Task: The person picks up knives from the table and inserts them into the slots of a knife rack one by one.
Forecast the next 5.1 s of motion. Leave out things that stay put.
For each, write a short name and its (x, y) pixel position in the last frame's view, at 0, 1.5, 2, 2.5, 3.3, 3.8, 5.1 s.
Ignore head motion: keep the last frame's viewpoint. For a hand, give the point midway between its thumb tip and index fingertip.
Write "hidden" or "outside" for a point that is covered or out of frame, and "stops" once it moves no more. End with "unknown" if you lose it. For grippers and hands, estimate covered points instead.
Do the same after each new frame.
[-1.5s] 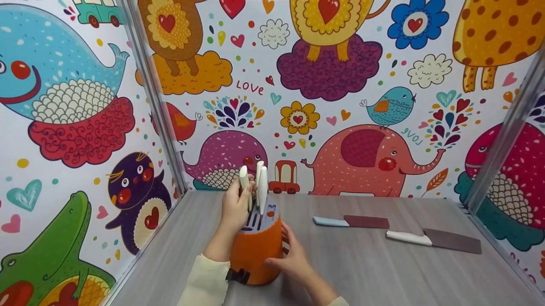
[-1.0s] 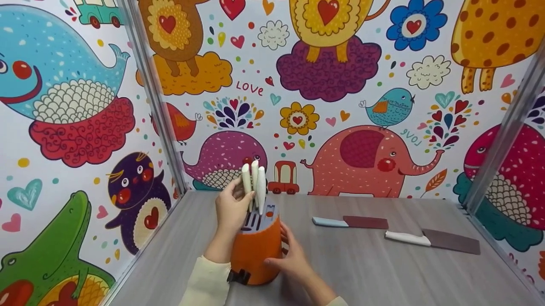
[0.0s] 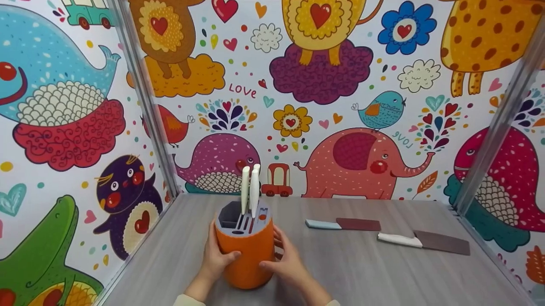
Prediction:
light blue-handled knife: (343, 224) (341, 225) (337, 239) (313, 222) (335, 222) (331, 227) (311, 237)
left hand: (229, 232) (231, 232) (232, 232) (232, 232) (230, 232) (262, 248) (317, 221)
right hand: (265, 243) (319, 239) (314, 249) (307, 227) (337, 211) (332, 214) (309, 227)

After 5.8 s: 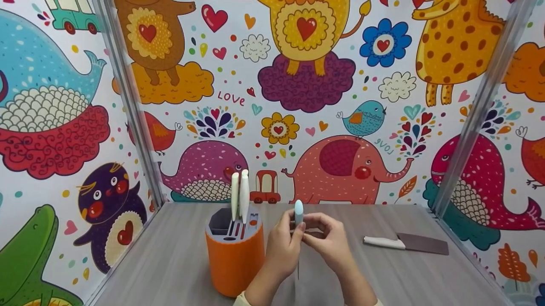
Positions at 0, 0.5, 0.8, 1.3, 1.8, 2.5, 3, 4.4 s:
light blue-handled knife: (299, 236) (281, 235) (257, 236) (225, 238) (195, 215) (211, 210) (214, 207) (230, 202)
left hand: (303, 221) (285, 215) (256, 209) (208, 217) (166, 202) (194, 197) (205, 192) (226, 205)
right hand: (300, 229) (309, 228) (291, 231) (259, 249) (256, 252) stops

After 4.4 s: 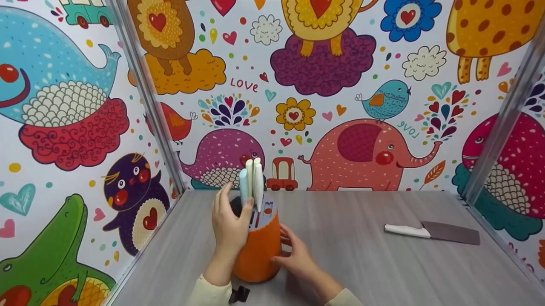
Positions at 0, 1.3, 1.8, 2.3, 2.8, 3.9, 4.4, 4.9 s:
white-handled cleaver: (433, 231) (433, 231) (433, 231) (432, 230) (428, 238) (418, 241) (401, 219) (398, 214)
left hand: (240, 194) (237, 226) (237, 227) (236, 227) (237, 226) (237, 226) (237, 227) (233, 221)
right hand: (272, 242) (292, 252) (379, 231) (399, 237) (400, 242) (389, 240) (389, 213) (407, 197)

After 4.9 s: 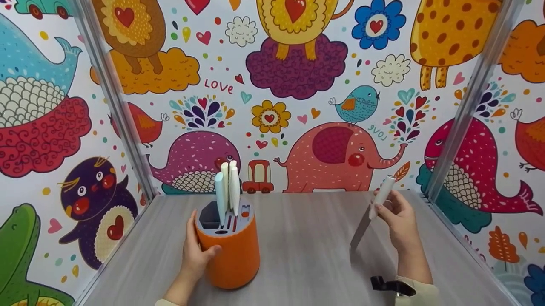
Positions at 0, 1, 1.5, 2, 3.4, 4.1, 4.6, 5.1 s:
white-handled cleaver: (371, 212) (353, 221) (328, 226) (310, 231) (208, 213) (207, 209) (213, 208) (218, 205)
left hand: (208, 226) (316, 226) (316, 211) (311, 208) (192, 213) (189, 206) (198, 200) (207, 197)
right hand: (378, 197) (355, 201) (322, 211) (302, 217) (279, 251) (250, 239) (249, 239) (249, 243)

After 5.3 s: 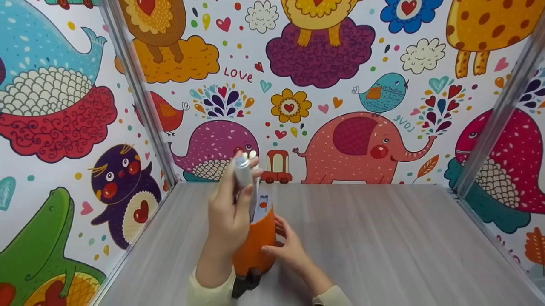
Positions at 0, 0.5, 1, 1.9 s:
white-handled cleaver: (248, 187) (250, 174) (248, 177) hidden
left hand: (246, 175) (252, 147) (247, 151) unknown

